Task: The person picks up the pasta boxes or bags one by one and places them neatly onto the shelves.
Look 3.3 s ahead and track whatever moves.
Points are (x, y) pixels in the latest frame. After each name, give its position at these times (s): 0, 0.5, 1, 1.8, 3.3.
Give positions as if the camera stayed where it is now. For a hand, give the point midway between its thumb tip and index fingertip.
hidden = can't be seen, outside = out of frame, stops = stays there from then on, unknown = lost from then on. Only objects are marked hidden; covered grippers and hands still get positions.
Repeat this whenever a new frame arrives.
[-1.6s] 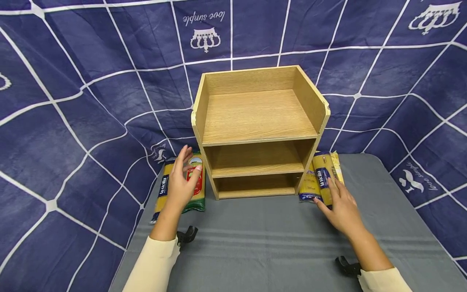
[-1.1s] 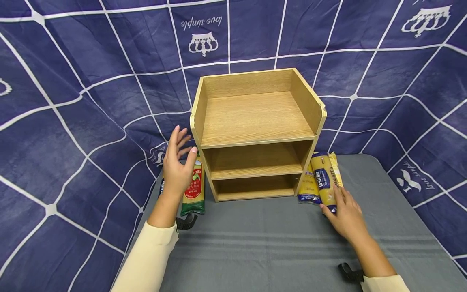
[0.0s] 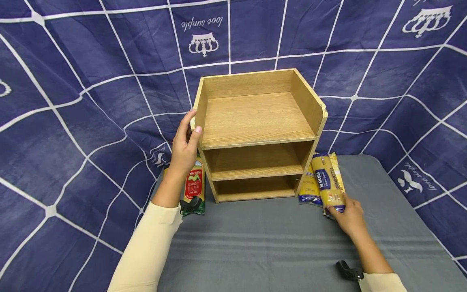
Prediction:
La Sicilia spaghetti bag with blue label: (328, 186) (328, 187) (329, 186) (324, 194) (321, 195)
right hand: (338, 203) (338, 202) (337, 205) (325, 219) (324, 213)

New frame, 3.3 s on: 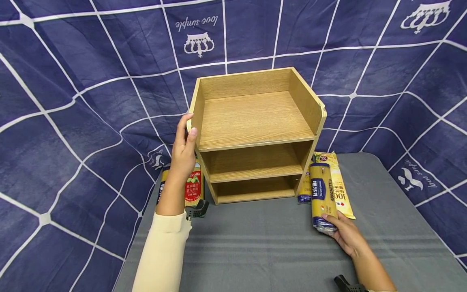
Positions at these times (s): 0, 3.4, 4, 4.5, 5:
La Sicilia spaghetti bag with blue label: (322, 197) hidden hidden (347, 124) (347, 111)

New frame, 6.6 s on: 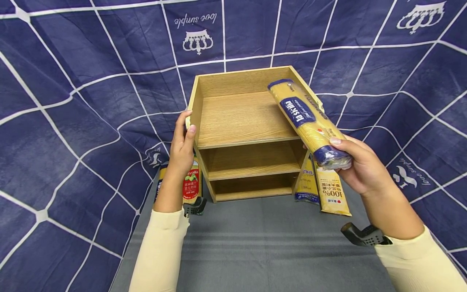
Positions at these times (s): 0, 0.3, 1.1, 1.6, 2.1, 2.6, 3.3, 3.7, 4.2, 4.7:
La Sicilia spaghetti bag with blue label: (308, 123) (304, 127) (298, 130) (297, 130) (298, 130) (298, 129) (297, 127) (293, 123) (291, 116) (289, 115)
right hand: (325, 138) (319, 141) (310, 143) (309, 143) (318, 147) (315, 152) (312, 146) (309, 140) (313, 130) (310, 129)

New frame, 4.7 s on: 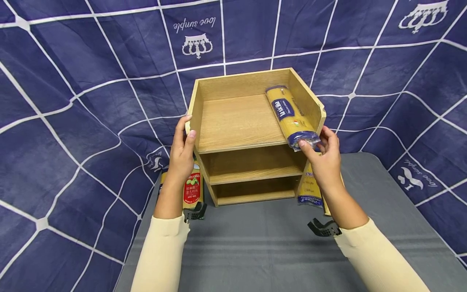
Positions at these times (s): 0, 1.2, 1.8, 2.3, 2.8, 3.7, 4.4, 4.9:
right hand: (311, 132) (324, 141) (332, 154) (339, 168) (347, 187) (342, 202) (339, 209) (341, 209)

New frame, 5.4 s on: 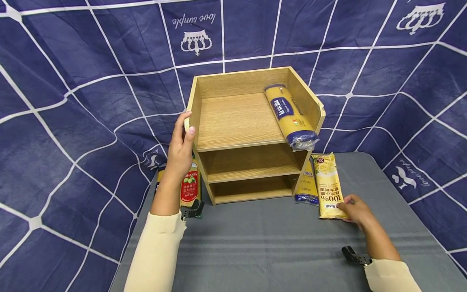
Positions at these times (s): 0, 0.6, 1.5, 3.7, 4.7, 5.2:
pale yellow '100%' pasta bag: (329, 187) (329, 187) (329, 188) hidden (344, 220) (334, 219)
right hand: (341, 207) (334, 207) (330, 202) unknown

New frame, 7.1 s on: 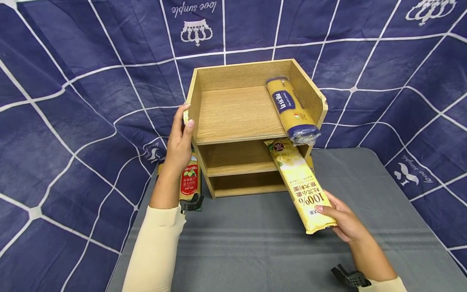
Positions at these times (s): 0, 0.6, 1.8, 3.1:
pale yellow '100%' pasta bag: (300, 182) (296, 176) (290, 165) (286, 156)
right hand: (315, 200) (306, 190) (300, 175) (300, 172)

